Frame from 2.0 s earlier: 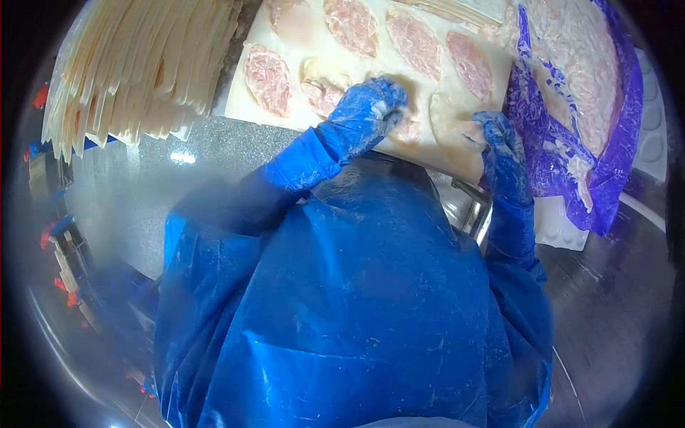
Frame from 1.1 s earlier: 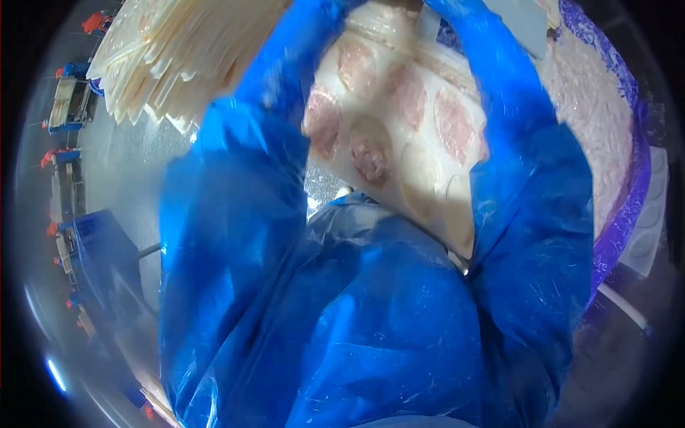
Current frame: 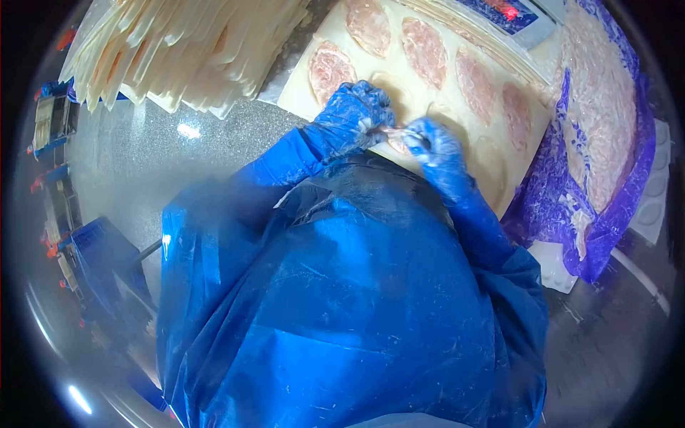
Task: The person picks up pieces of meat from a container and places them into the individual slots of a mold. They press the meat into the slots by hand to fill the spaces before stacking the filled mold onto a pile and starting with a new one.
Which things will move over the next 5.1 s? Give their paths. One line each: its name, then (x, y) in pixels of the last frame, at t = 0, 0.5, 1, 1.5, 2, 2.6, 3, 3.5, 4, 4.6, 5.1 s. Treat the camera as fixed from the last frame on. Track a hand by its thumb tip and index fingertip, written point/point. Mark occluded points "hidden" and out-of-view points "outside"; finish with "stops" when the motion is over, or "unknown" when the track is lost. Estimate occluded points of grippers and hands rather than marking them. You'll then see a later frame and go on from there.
pink piece of raw meat: (396, 138) (451, 135) (441, 135) (459, 135) (451, 144) (455, 132) stops
small scrap of raw meat: hidden hidden hidden hidden hidden hidden hidden hidden (460, 178) (509, 193) hidden
left hand: (382, 135)/(391, 117) (437, 116)/(463, 96) (431, 129)/(432, 117) (442, 130)/(455, 124) (417, 152)/(442, 129) (412, 119)/(431, 96) (436, 172)/(462, 155) (449, 166)/(457, 157) (454, 164)/(462, 160) (466, 186)/(488, 145) (390, 131)/(398, 118)
right hand: (408, 137)/(408, 132) (482, 159)/(479, 145) (441, 137)/(446, 124) (469, 149)/(473, 134) (479, 168)/(482, 162) (430, 158)/(447, 123) (465, 179)/(483, 158) (452, 175)/(456, 169) (460, 189)/(465, 183) (504, 193)/(514, 180) unknown

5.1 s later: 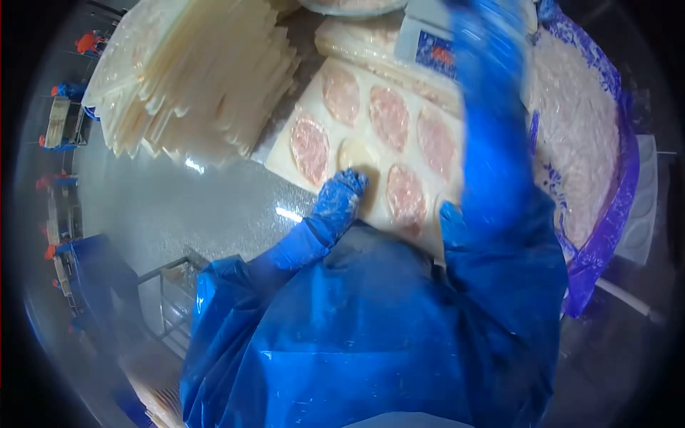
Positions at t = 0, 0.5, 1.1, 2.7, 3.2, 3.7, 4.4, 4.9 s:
pale piece of raw meat: hidden hidden (536, 191) (461, 223) (447, 236) (451, 225) stops
pale piece of raw meat: hidden hidden hidden hidden hidden hidden (555, 204) (345, 183)
left hand: (357, 191)/(363, 180) (375, 28)/(379, 16) (430, 113)/(440, 104) (430, 229)/(440, 229) (445, 220)/(469, 216) (441, 246)/(467, 217) (425, 206)/(438, 179) (315, 162)/(322, 141)
right hand: outside (457, 166)/(443, 148) (551, 189)/(551, 178) (473, 235)/(475, 219) (442, 261)/(453, 242) (453, 264)/(466, 244) (565, 204)/(569, 198) (382, 142)/(384, 120)

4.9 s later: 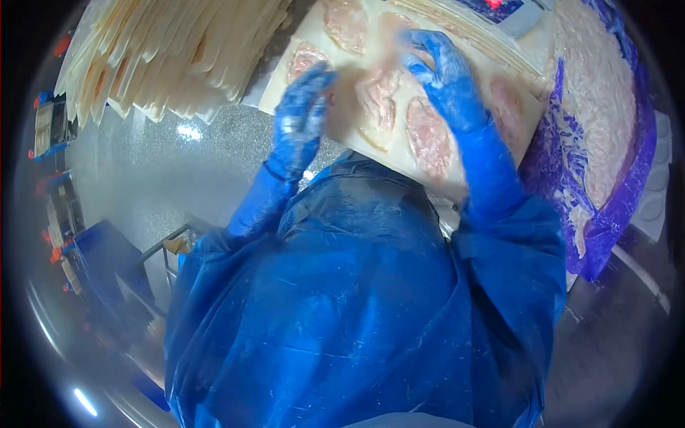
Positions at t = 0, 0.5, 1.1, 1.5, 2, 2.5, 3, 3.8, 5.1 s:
left hand: (321, 91)/(328, 66) (366, 100)/(383, 72) (370, 92)/(380, 58) (401, 152)/(409, 103) (401, 124)/(419, 88) (407, 136)/(424, 104) (436, 158)/(450, 117) (445, 197)/(478, 170) (284, 77)/(275, 61)
right hand: (406, 65)/(406, 41) (361, 145)/(362, 115) (368, 170)/(369, 135) (475, 166)/(497, 135) (412, 163)/(424, 126) (414, 169)/(430, 135) (490, 177)/(511, 159) (473, 230)/(487, 204) (541, 84)/(543, 82)

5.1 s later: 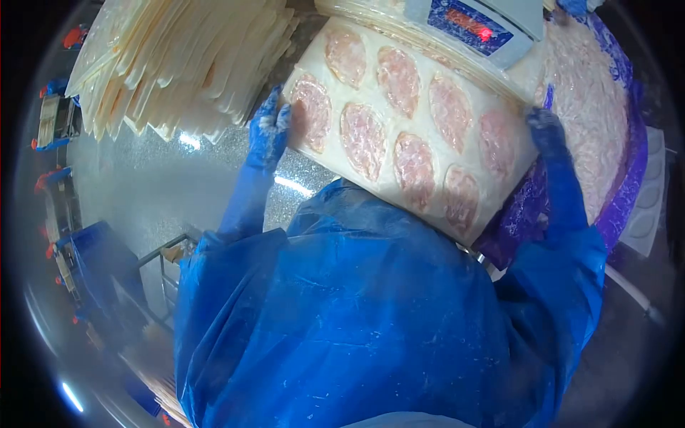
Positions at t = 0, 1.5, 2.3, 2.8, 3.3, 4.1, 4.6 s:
white mold tray with oval slots: (409, 124) hidden (119, 12) hidden hidden hidden hidden

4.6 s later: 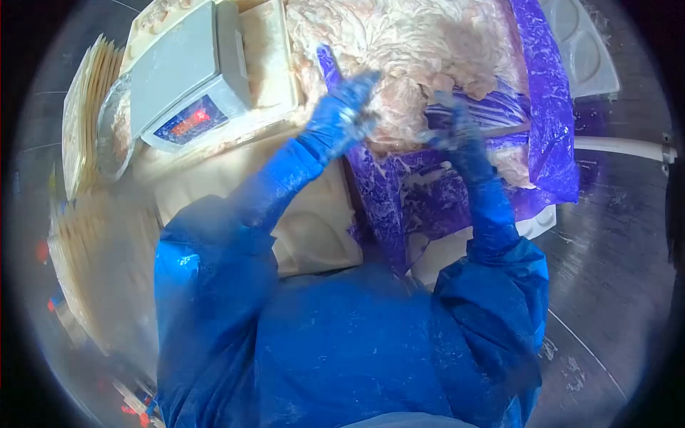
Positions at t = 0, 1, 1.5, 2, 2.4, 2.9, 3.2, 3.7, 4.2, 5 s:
handful of raw meat: (400, 110) (241, 233) stops
pale slice of raw meat: hidden hidden (229, 259) (172, 232) (182, 209) (176, 210) stops
broad slice of raw meat: hidden hidden hidden hidden hidden hidden hidden (222, 224) (208, 213) (296, 194)
left hand: (373, 110)/(372, 67) (199, 247)/(196, 234) (229, 258)/(224, 249) (164, 237)/(162, 227) (175, 213)/(168, 197) (212, 210)/(191, 189) (183, 196)/(160, 182) (219, 224)/(215, 213) (188, 210)/(194, 197) (282, 186)/(291, 169)
right hand: (401, 124)/(411, 93) (243, 221)/(241, 210) (237, 255)/(227, 243) (210, 235)/(195, 228) (192, 255)/(182, 232) (228, 225)/(223, 213) (254, 221)/(253, 208) (232, 224)/(227, 216) (235, 214)/(236, 198) (316, 216)/(305, 191)

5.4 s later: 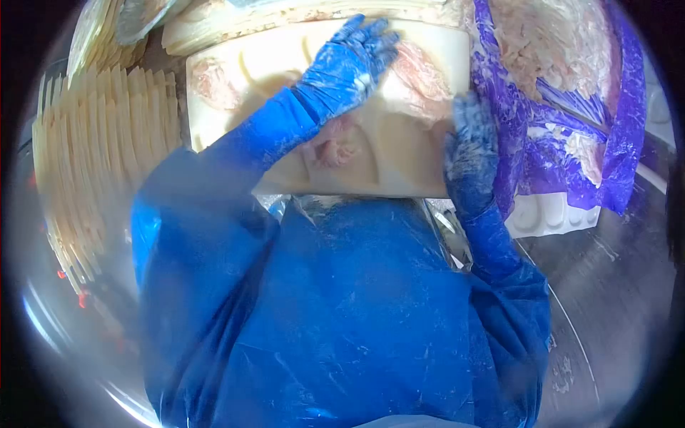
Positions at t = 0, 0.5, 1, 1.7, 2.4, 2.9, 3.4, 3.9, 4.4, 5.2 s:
pink slice of raw meat: hidden hidden hidden (315, 144) (348, 72) (341, 59) (345, 79) (331, 60) (331, 60) hidden
thin piece of raw meat: hidden hidden hidden (282, 123) (282, 123) (282, 123) (282, 123) (282, 123) (247, 124) (255, 91)
left hand: (387, 75)/(407, 61) (410, 128)/(417, 77) (403, 78)/(409, 37) (298, 155)/(289, 130) (316, 68)/(328, 47) (298, 66)/(320, 49) (333, 86)/(346, 61) (297, 81)/(305, 57) (276, 95)/(279, 83) (260, 83)/(263, 66)
right hand: (437, 132)/(442, 97) (425, 134)/(425, 101) (428, 110)/(449, 68) (333, 144)/(337, 128) (367, 90)/(360, 61) (371, 105)/(361, 85) (341, 66)/(331, 37) (341, 114)/(339, 81) (281, 105)/(284, 93) (283, 43)/(286, 36)

